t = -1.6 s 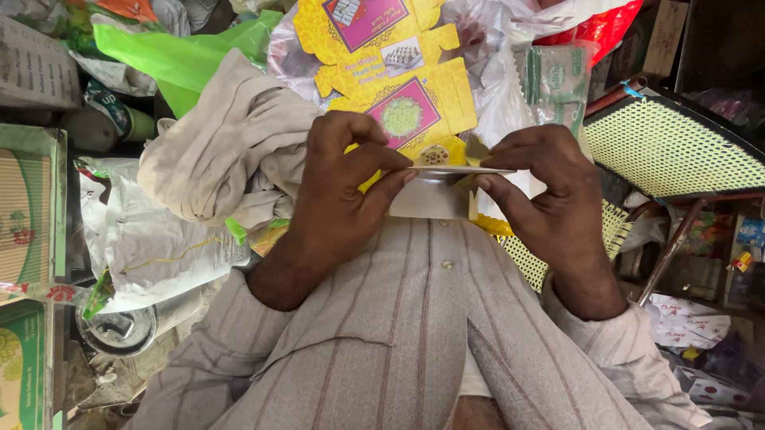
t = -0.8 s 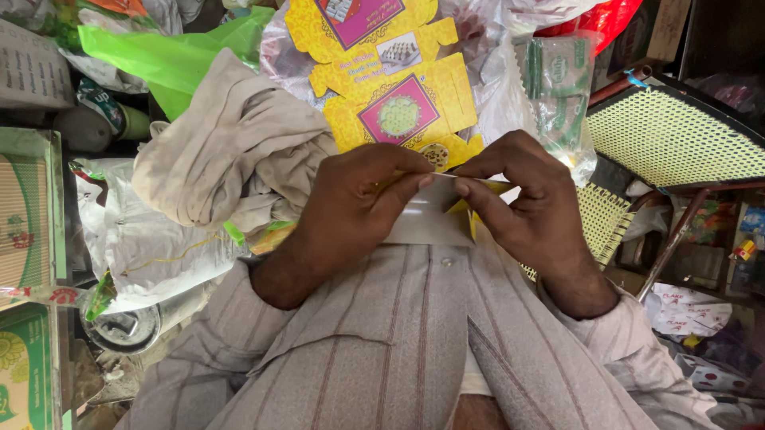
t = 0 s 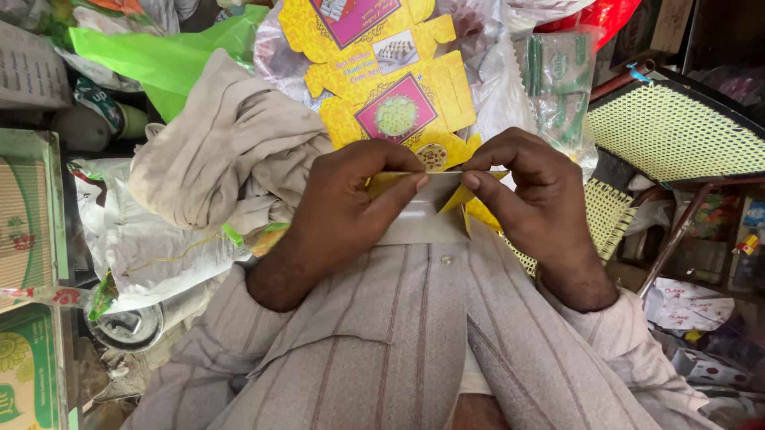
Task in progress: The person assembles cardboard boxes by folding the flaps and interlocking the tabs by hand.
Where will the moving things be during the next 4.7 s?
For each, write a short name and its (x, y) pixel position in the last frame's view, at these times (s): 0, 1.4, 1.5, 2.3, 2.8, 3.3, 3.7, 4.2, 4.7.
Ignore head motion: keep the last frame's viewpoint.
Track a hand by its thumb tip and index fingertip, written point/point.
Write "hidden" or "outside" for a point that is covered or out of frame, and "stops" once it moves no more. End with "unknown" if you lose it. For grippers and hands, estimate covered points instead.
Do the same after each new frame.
yellow cardboard box blank with grey inside: (430, 208) (445, 201) (456, 196) (460, 92) (436, 115) (426, 135) (437, 166) (446, 187) (446, 191)
left hand: (418, 180)/(414, 167) (422, 186)/(421, 174) (427, 193)/(425, 178) (373, 132)/(310, 63) (409, 190)/(407, 101) (409, 176)/(407, 124) (401, 162)/(384, 126) (422, 177)/(419, 166) (439, 180)/(424, 169)
right hand: (467, 179)/(472, 171) (532, 131)/(477, 144) (525, 131)/(487, 125) (523, 136)/(506, 126) (502, 178)/(515, 115) (485, 176)/(486, 134) (484, 173)/(485, 155) (475, 177)/(478, 166) (466, 178)/(471, 170)

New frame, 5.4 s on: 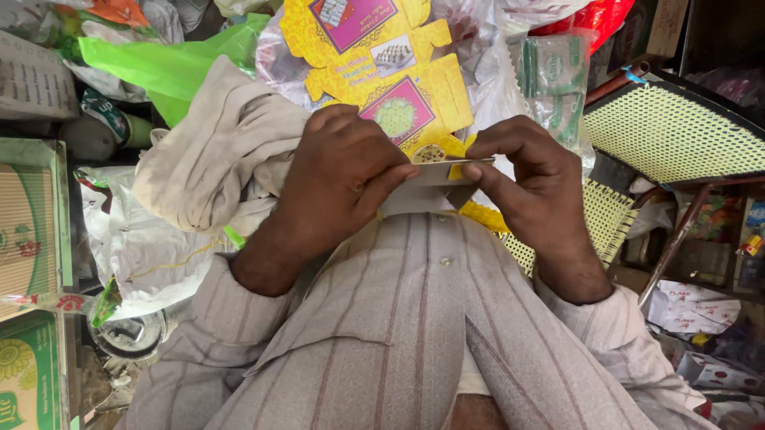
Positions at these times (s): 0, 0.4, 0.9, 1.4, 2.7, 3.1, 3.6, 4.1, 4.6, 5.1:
yellow cardboard box blank with grey inside: (430, 185) (435, 184) (438, 171) (444, 150) (401, 141) (418, 190) (420, 203) (426, 206) (436, 211) (430, 207)
left hand: (415, 174)/(399, 170) (411, 181)/(394, 168) (400, 167)/(384, 161) (397, 149)/(354, 109) (364, 118)/(354, 55) (400, 147)/(412, 103) (394, 155)/(420, 145) (412, 167)/(430, 130) (431, 164)/(432, 170) (413, 153)/(412, 162)
right hand: (467, 169)/(473, 153) (481, 163)/(488, 148) (490, 160)/(498, 145) (514, 145)/(521, 136) (456, 172)/(467, 120) (456, 150)/(452, 121) (465, 156)/(450, 143) (462, 159)/(455, 137) (465, 164)/(470, 159) (449, 157)/(458, 149)

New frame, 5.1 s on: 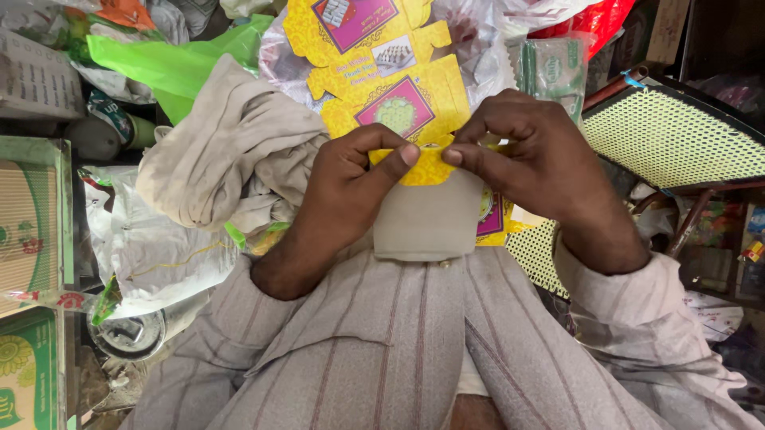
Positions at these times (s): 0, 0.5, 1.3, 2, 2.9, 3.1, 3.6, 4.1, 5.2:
yellow cardboard box blank with grey inside: (430, 205) (409, 152) (452, 170) (443, 180) (439, 195) (443, 201) (482, 197) (522, 214) (524, 222)
left hand: (413, 152)/(413, 162) (358, 132)/(365, 123) (413, 156)/(434, 110) (411, 149)/(429, 134) (429, 169)/(437, 166) (444, 175)/(437, 172) (471, 186)/(470, 177) (540, 192)/(531, 192) (546, 193)/(521, 199)
right hand: (449, 156)/(458, 149) (450, 179)/(458, 150) (483, 154)/(480, 128) (486, 162)/(482, 143) (484, 179)/(486, 170) (487, 183)/(484, 175) (525, 180)/(518, 189) (565, 206)/(548, 206) (574, 227)/(570, 220)

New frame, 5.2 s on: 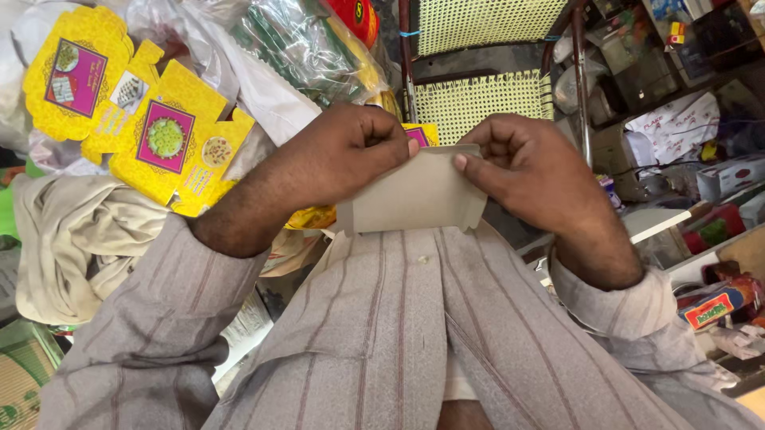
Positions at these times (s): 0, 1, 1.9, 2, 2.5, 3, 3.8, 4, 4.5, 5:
yellow cardboard box blank with grey inside: (412, 186) (413, 188) (419, 195) (416, 197) (413, 195) (385, 194) (372, 191) (372, 187) (376, 174) (363, 166)
left hand: (409, 150)/(394, 167) (420, 149)/(409, 170) (424, 170)/(425, 176) (419, 172)/(419, 176) (407, 177)/(405, 170) (376, 189)/(363, 188) (348, 190)/(342, 189) (338, 186)/(334, 185) (321, 163)/(322, 158) (285, 120)/(320, 135)
right hand: (462, 162)/(459, 156) (446, 160)/(453, 155) (464, 173)/(457, 173) (461, 173)/(456, 174) (433, 179)/(434, 176) (417, 183)/(417, 179) (405, 185)/(407, 175) (425, 174)/(426, 163) (435, 160)/(437, 151) (434, 147)/(426, 143)

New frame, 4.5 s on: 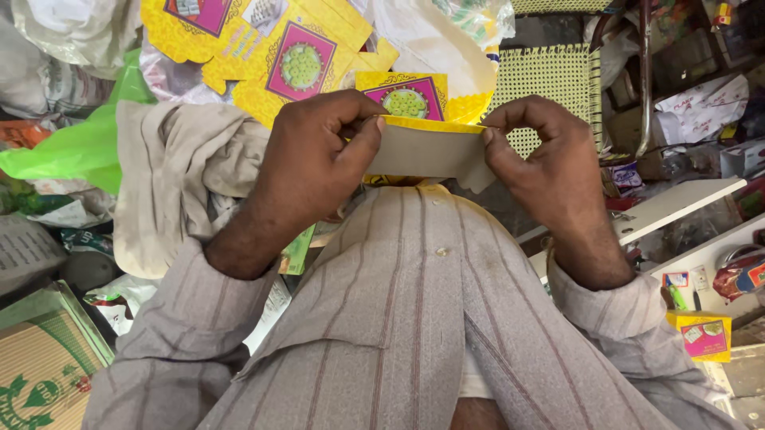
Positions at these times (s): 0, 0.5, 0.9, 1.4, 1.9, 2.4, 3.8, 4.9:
yellow cardboard box blank with grey inside: (430, 143) (420, 133) (425, 144) (435, 150) (434, 154) (431, 154) (420, 155) (453, 54)
left hand: (379, 124)/(378, 119) (348, 71)/(378, 93) (347, 93)/(386, 94) (367, 117)/(403, 111) (399, 142)/(402, 110) (396, 122)/(399, 109) (379, 130)/(391, 119) (403, 89)/(392, 21)
right hand: (493, 136)/(496, 127) (500, 121)/(487, 117) (502, 115)/(484, 119) (508, 122)/(486, 139) (505, 128)/(477, 125) (499, 142)/(476, 135) (478, 136)/(474, 141) (494, 82)/(497, 66)

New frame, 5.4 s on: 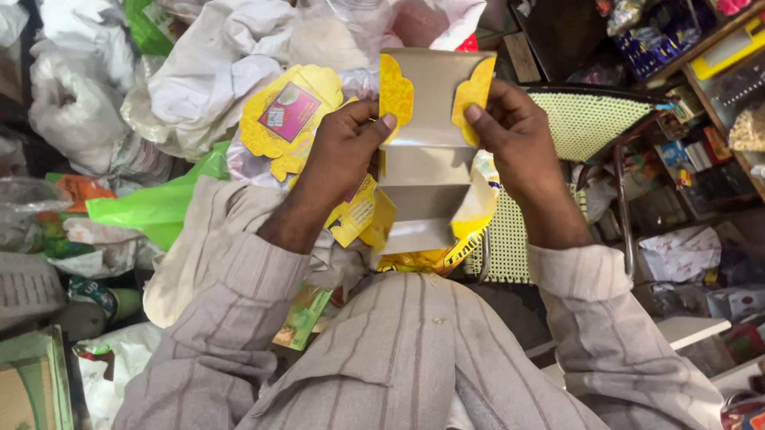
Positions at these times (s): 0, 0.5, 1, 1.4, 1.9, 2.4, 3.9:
yellow cardboard box blank with grey inside: (428, 155) (394, 158) (384, 160) (385, 173) (397, 195) (388, 178) (388, 181)
left hand: (391, 121)/(402, 114) (367, 131)/(349, 83) (361, 130)/(337, 93) (340, 134)/(349, 130) (345, 156)/(352, 140) (343, 119)/(352, 121) (358, 119)/(350, 125)
right hand: (470, 106)/(464, 102) (420, 108)/(419, 57) (415, 97)/(413, 84) (424, 106)/(422, 95) (421, 162)/(415, 147) (427, 100)/(404, 114) (394, 103)/(391, 117)

